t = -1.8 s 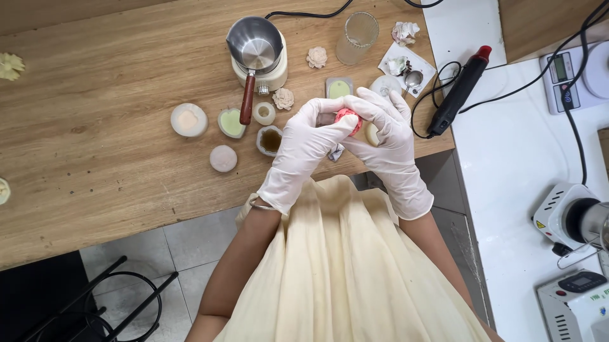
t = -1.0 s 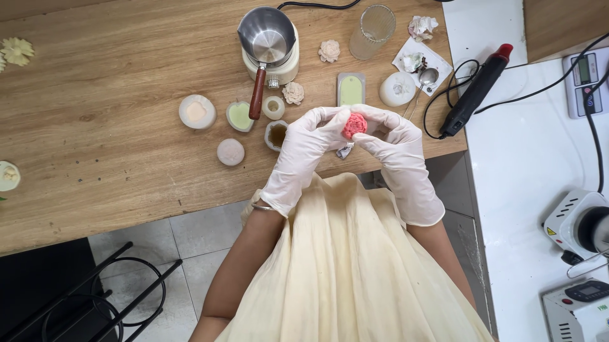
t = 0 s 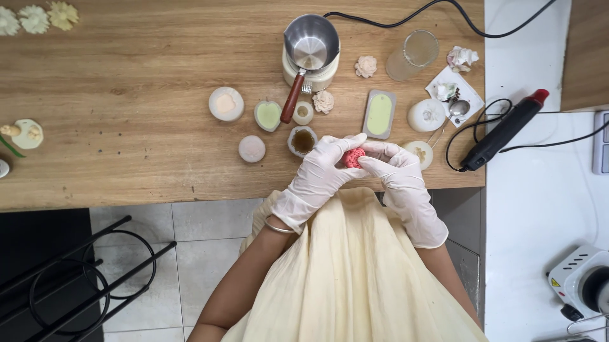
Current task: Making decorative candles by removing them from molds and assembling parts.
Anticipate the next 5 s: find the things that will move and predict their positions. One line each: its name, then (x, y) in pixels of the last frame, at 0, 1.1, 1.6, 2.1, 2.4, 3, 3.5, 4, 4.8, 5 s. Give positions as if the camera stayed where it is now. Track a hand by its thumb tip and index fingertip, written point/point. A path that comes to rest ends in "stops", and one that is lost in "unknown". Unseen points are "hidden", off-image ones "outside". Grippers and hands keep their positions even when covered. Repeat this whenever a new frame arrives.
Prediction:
red wax rose: (354, 158) (331, 95) (288, 34) (309, 30) (312, 35) (314, 36) (309, 57) stops
left hand: (365, 171)/(361, 134) (343, 109)/(333, 72) (306, 41)/(291, 20) (314, 39)/(305, 32) (317, 44)/(307, 32) (318, 46)/(306, 41) outside/(332, 10) (330, 66)/(353, 35) (437, 174)/(436, 166) (448, 226)/(437, 221)
right hand: (364, 160)/(363, 146) (335, 113)/(342, 81) (379, 112)/(383, 94) (388, 117)/(391, 102) (388, 117)/(390, 102) (384, 122)/(388, 107) (387, 119)/(387, 105) (324, 146)/(328, 122) (491, 104)/(477, 52) (531, 123)/(526, 66)

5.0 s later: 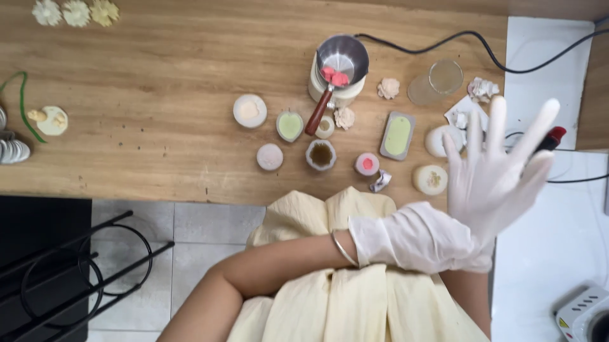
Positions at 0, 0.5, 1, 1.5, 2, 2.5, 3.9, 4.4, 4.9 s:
small pale pink round silicone mold: (269, 157) (269, 157) (279, 153) (324, 137) (361, 147) (378, 108) hidden hidden hidden
left hand: (460, 250)/(448, 245) (280, 173)/(264, 154) (286, 170)/(274, 140) (304, 136)/(333, 124) (372, 174)/(367, 119) (392, 134)/(380, 57) (56, 9)/outside (262, 129)/(218, 83) (269, 122)/(243, 86)
right hand: (557, 161)/(553, 106) (489, 147)/(474, 135) (449, 157)/(442, 153) (410, 152)/(402, 143) (385, 157)/(372, 146) (417, 165)/(397, 157) (387, 143)/(378, 141) (457, 273)/(382, 214) (539, 291)/(466, 219)

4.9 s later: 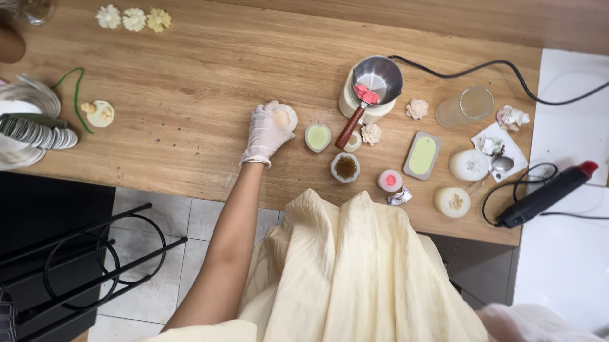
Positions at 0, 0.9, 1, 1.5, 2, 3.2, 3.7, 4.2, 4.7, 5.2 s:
white round silicone mold with peach wax: (283, 118) (379, 139) (390, 140) (393, 145) (381, 109) (361, 88) (359, 85) (361, 95) (359, 94) (356, 93)
left hand: (294, 138)/(274, 101) (395, 158)/(383, 101) (407, 164)/(395, 103) (396, 146)/(395, 117) (384, 105)/(380, 88) (371, 82)/(368, 66) (365, 79)/(365, 64) (370, 89)/(372, 74) (367, 85)/(369, 78) (362, 85)/(365, 78)
right hand: (599, 326)/(523, 249) (405, 135)/(393, 119) (418, 139)/(405, 122) (419, 139)/(412, 125) (405, 97)/(396, 96) (375, 85)/(379, 82) (390, 80)/(387, 71) (382, 92)/(378, 82) (378, 95)/(376, 83) (373, 88)/(372, 83)

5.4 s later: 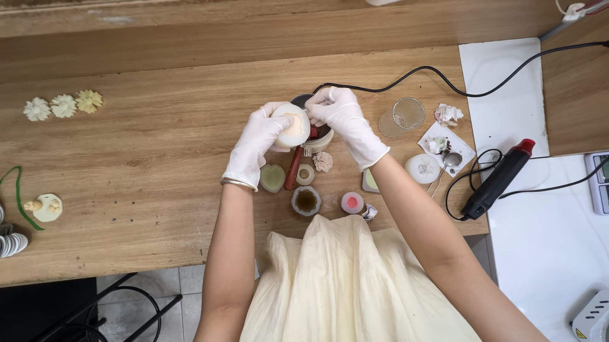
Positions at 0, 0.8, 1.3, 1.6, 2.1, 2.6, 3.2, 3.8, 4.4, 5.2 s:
white round silicone mold with peach wax: (290, 124) (293, 122) (291, 119) (291, 118) (291, 110) (292, 107) (297, 106) (297, 116) (296, 122) (292, 111)
left hand: (288, 117)/(292, 110) (298, 117)/(292, 96) (296, 114)/(289, 93) (295, 113)/(288, 92) (296, 105)/(286, 83) (301, 104)/(287, 79) (301, 101)/(287, 79) (299, 112)/(291, 93) (298, 115)/(291, 99) (289, 104)/(282, 93)
right hand: (307, 108)/(307, 108) (305, 107)/(301, 106) (307, 106)/(303, 101) (309, 104)/(304, 102) (306, 106)/(303, 108) (309, 107)/(304, 98) (317, 96)/(309, 98) (313, 104)/(311, 106) (312, 110)/(310, 110) (320, 105)/(313, 107)

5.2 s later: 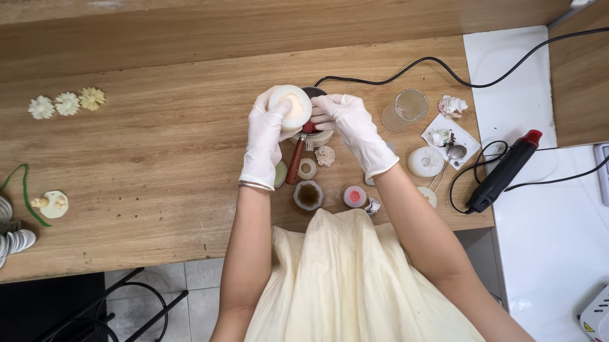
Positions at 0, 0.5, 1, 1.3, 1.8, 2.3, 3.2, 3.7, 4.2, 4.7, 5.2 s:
white round silicone mold with peach wax: (290, 106) (289, 103) (279, 108) (283, 112) (299, 121) (304, 119) (286, 104) (289, 101) (280, 100) (294, 100) (274, 104)
left hand: (287, 100)/(280, 88) (278, 95)/(285, 91) (265, 100)/(274, 95) (262, 99)/(271, 90) (294, 109)/(290, 96) (294, 103)/(295, 95) (281, 96)/(269, 85) (298, 103)/(277, 81) (290, 97)/(269, 76) (309, 105)/(286, 75) (272, 96)/(256, 82)
right hand: (319, 99)/(312, 102) (312, 103)/(311, 96) (317, 108)/(318, 101) (309, 111)/(316, 114) (308, 117)/(309, 106) (318, 111)/(312, 104) (322, 107)/(323, 95) (303, 105)/(306, 98) (306, 101)/(307, 100) (303, 104)/(306, 98) (317, 106)/(319, 108)

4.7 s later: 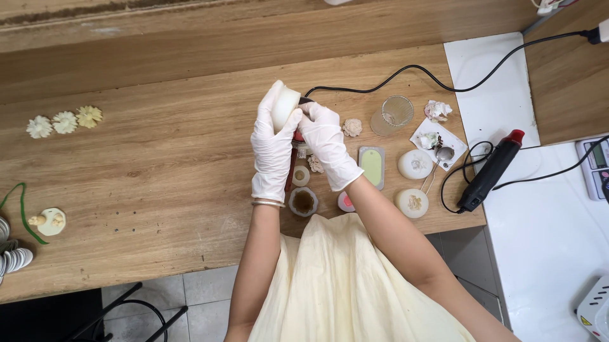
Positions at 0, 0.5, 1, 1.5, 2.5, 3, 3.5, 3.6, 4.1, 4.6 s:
white round silicone mold with peach wax: (285, 108) (266, 113) (287, 110) (305, 118) (318, 127) (317, 125) (309, 117) (309, 117) stops
left hand: (300, 113)/(277, 85) (264, 105)/(248, 92) (263, 106)/(270, 95) (300, 114)/(289, 104) (302, 123)/(298, 112) (302, 119)/(298, 112) (295, 117)/(284, 106) (297, 117)/(284, 106) (297, 119)/(275, 95) (295, 122)/(296, 111)
right hand: (295, 113)/(297, 107) (308, 114)/(310, 116) (316, 103)/(308, 104) (321, 110)/(318, 108) (330, 112)/(329, 108) (330, 111)/(328, 103) (315, 117)/(320, 104) (318, 116)/(318, 105) (332, 113)/(337, 94) (334, 114)/(337, 102)

